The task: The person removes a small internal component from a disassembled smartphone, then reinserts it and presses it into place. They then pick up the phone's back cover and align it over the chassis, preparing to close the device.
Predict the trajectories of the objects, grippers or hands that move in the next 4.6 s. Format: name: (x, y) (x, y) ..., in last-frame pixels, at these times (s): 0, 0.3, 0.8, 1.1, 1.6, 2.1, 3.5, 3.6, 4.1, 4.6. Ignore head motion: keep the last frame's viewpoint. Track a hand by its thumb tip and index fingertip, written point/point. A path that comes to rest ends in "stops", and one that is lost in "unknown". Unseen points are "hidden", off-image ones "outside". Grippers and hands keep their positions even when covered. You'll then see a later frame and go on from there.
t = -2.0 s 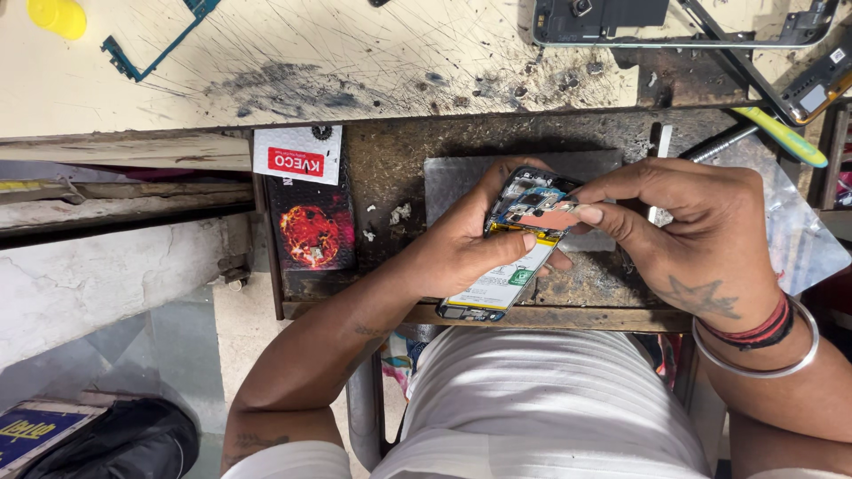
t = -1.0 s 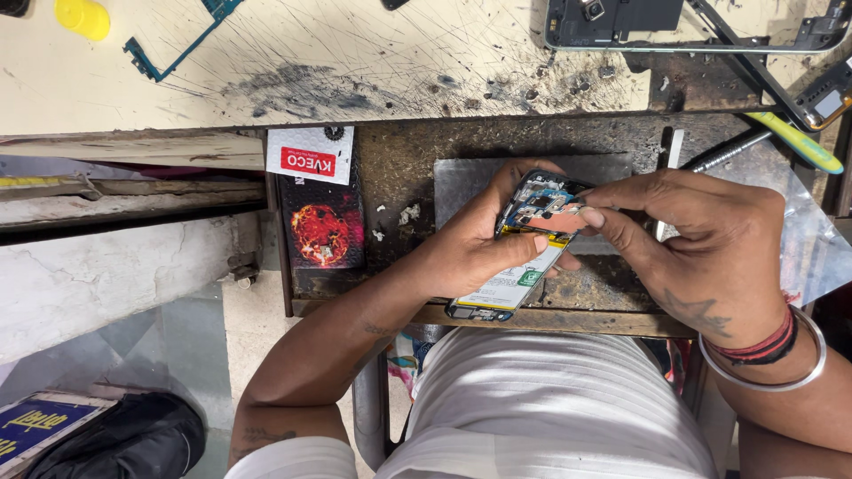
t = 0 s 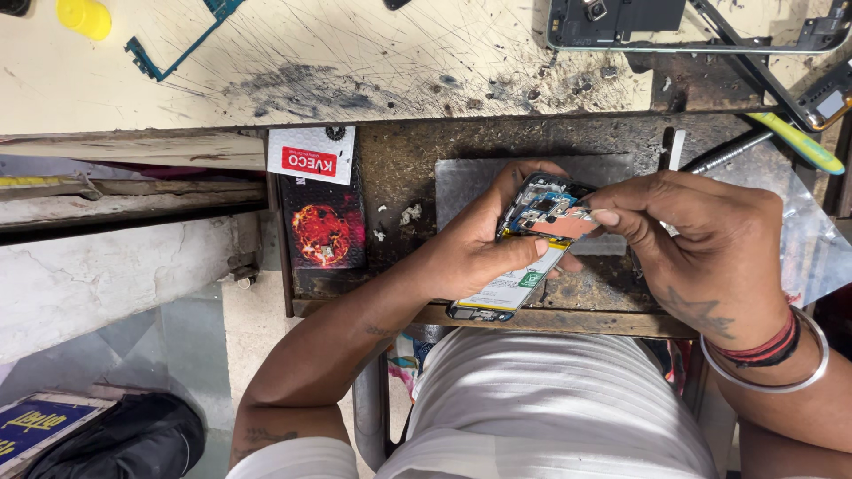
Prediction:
blue motherboard with copper shield: (554, 214) (553, 214) (546, 211) (546, 211) (546, 208) (536, 204) (542, 196) (544, 195) (549, 185) (553, 175)
left hand: (547, 243)/(562, 175) (543, 245)/(558, 175) (544, 243)/(558, 173) (543, 247)/(557, 176) (541, 243)/(555, 175) (536, 244)/(552, 171) (524, 189)/(581, 163) (525, 188)/(585, 162) (528, 181)/(594, 157) (519, 176)/(598, 156)
right hand: (604, 204)/(600, 196) (604, 209)/(600, 199) (596, 211)/(593, 195) (593, 210)/(603, 190) (596, 219)/(586, 197) (572, 234)/(551, 197) (562, 230)/(559, 193) (565, 232)/(559, 192) (545, 230)/(543, 185) (542, 223)/(544, 174)

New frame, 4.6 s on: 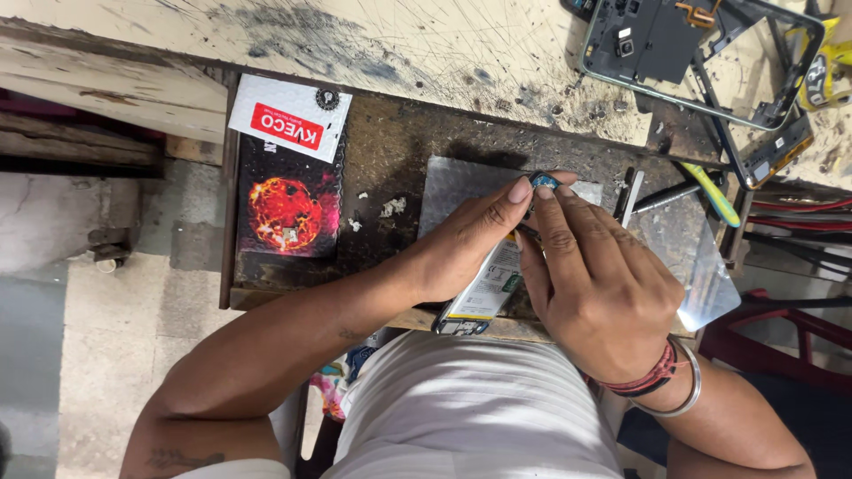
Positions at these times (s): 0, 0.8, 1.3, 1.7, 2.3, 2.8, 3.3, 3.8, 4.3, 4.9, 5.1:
opened smartphone chassis with white battery: (499, 258) (504, 260) (501, 262) (500, 263) (495, 262) (496, 259) (509, 274) (507, 275) (510, 270) stops
blue motherboard with copper shield: (542, 190) (548, 187) (547, 188) (545, 188) (537, 182) (528, 189) (542, 225) (536, 228) (532, 228) (527, 221) (527, 222)
left hand: (517, 186)/(571, 180) (524, 189)/(580, 180) (523, 190)/(577, 183) (521, 194)/(574, 180) (517, 187)/(567, 188) (531, 199)/(567, 182) (529, 232)/(567, 204) (535, 238)/(574, 191) (546, 246)/(565, 196) (542, 236)/(554, 200) (544, 237)/(554, 202)
right hand: (526, 233)/(542, 187) (528, 229)/(551, 179) (529, 231)/(548, 186) (533, 230)/(544, 188) (531, 225)/(537, 181) (525, 239)/(529, 188) (616, 237)/(613, 195) (562, 253)/(561, 217) (560, 244)/(558, 211) (565, 249)/(584, 237) (572, 249)/(587, 241)

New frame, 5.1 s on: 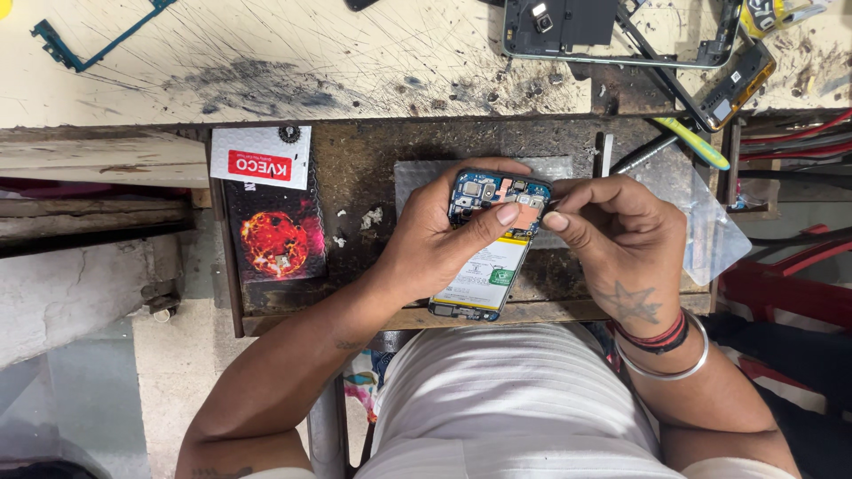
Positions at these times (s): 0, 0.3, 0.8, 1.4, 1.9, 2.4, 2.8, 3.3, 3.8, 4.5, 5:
opened smartphone chassis with white battery: (489, 246) (490, 241) (490, 244) (490, 244) (489, 243) (494, 240) (492, 243) (493, 249) (503, 244) (518, 244) (515, 236)
blue motherboard with copper shield: (501, 200) (498, 195) (499, 196) (498, 200) (501, 197) (504, 198) (503, 200) (504, 204) (511, 198) (522, 196) (517, 187)
left hand: (514, 210)/(522, 175) (510, 204)/(516, 171) (509, 207)/(508, 171) (514, 211)/(504, 182) (513, 209)/(504, 177) (518, 207)/(511, 183) (515, 211)/(509, 186) (519, 214)/(506, 199) (506, 205)/(516, 186) (522, 223)/(526, 175) (522, 211)/(517, 164)
right hand: (551, 216)/(564, 206) (575, 218)/(590, 212) (536, 217)/(535, 191) (531, 217)/(533, 193) (538, 206)/(541, 178) (571, 201)/(561, 188) (552, 213)/(554, 183) (533, 205)/(536, 186) (545, 196)/(547, 177) (557, 188)/(559, 165) (547, 206)/(555, 162)

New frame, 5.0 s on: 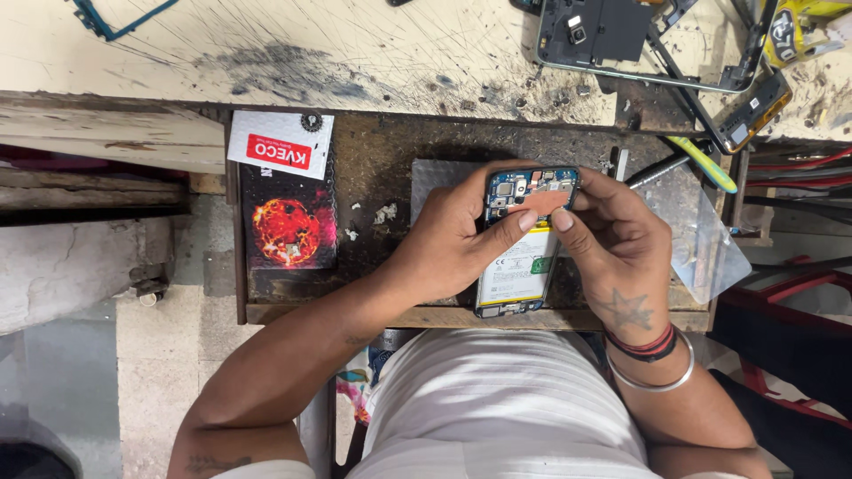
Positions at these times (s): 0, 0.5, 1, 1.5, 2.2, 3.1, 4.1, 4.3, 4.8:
opened smartphone chassis with white battery: (524, 242) (522, 244) (514, 238) (520, 234) (521, 228) (518, 223) (519, 221) (519, 223) (526, 209)
blue motherboard with copper shield: (530, 194) (526, 193) (513, 182) (523, 179) (523, 173) (521, 166) (522, 165) (524, 166) (512, 155)
left hand: (535, 218)/(532, 171) (536, 222)/(535, 164) (517, 197)/(521, 159) (528, 193)/(529, 156) (525, 181)/(534, 153) (514, 165)/(530, 161) (517, 162)/(531, 162) (514, 163)/(538, 162) (495, 164)/(522, 151)
right hand: (557, 216)/(568, 173) (548, 211)/(560, 170) (556, 217)/(594, 167) (548, 245)/(545, 200) (532, 242)/(528, 200) (530, 245)/(523, 195) (519, 246)/(508, 197) (517, 253)/(511, 200) (483, 286)/(546, 196)

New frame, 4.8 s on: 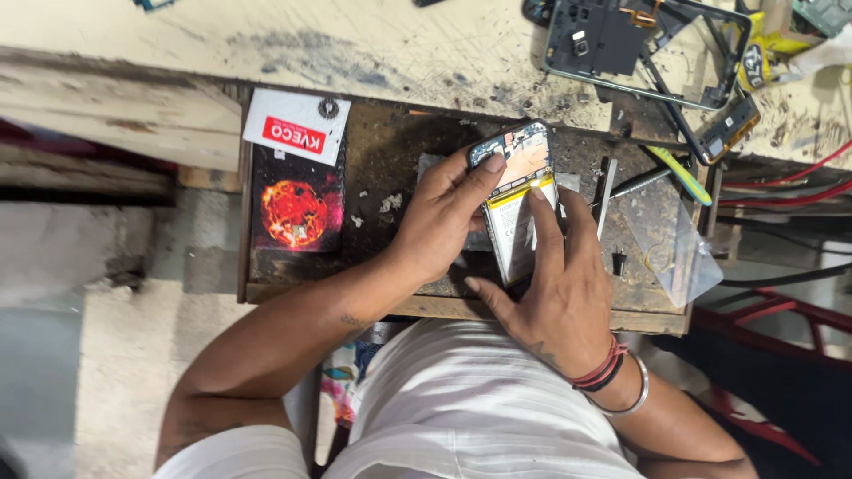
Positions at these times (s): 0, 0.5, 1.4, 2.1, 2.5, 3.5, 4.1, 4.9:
opened smartphone chassis with white battery: (522, 209) (544, 230) (524, 255) (533, 237) (527, 231) (541, 227) stops
blue motherboard with copper shield: (511, 158) (515, 186) (485, 227) hidden hidden hidden hidden hidden
metal tweezers: (604, 196) (604, 196) (604, 196) (604, 196) (604, 196) (604, 196) (596, 209) (615, 228)
left hand: (495, 165)/(519, 157) (515, 270)/(533, 167) (500, 261)/(496, 244) (504, 226)/(490, 210) (494, 224)/(484, 209) (503, 216)/(489, 204) stops
right hand: (477, 281)/(543, 196) (550, 304)/(568, 214) (547, 321)/(521, 232) (550, 265)/(540, 224) (547, 249)/(545, 220) (589, 266)/(615, 248) (610, 259)/(628, 242) (642, 256)/(652, 239)

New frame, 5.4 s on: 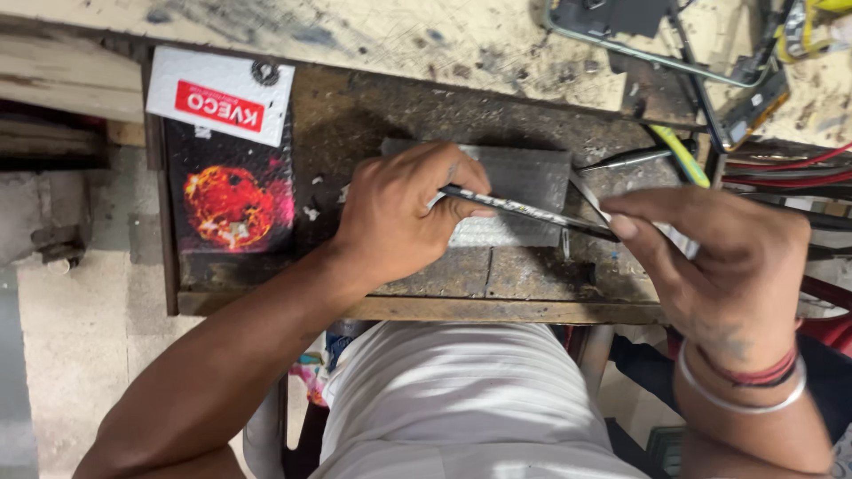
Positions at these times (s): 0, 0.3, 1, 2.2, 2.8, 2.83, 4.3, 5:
left hand: (490, 197)/(471, 183) (502, 202)/(475, 178) (511, 201)/(479, 172) stops
right hand: (614, 218)/(621, 206) (547, 203)/(548, 184) stops

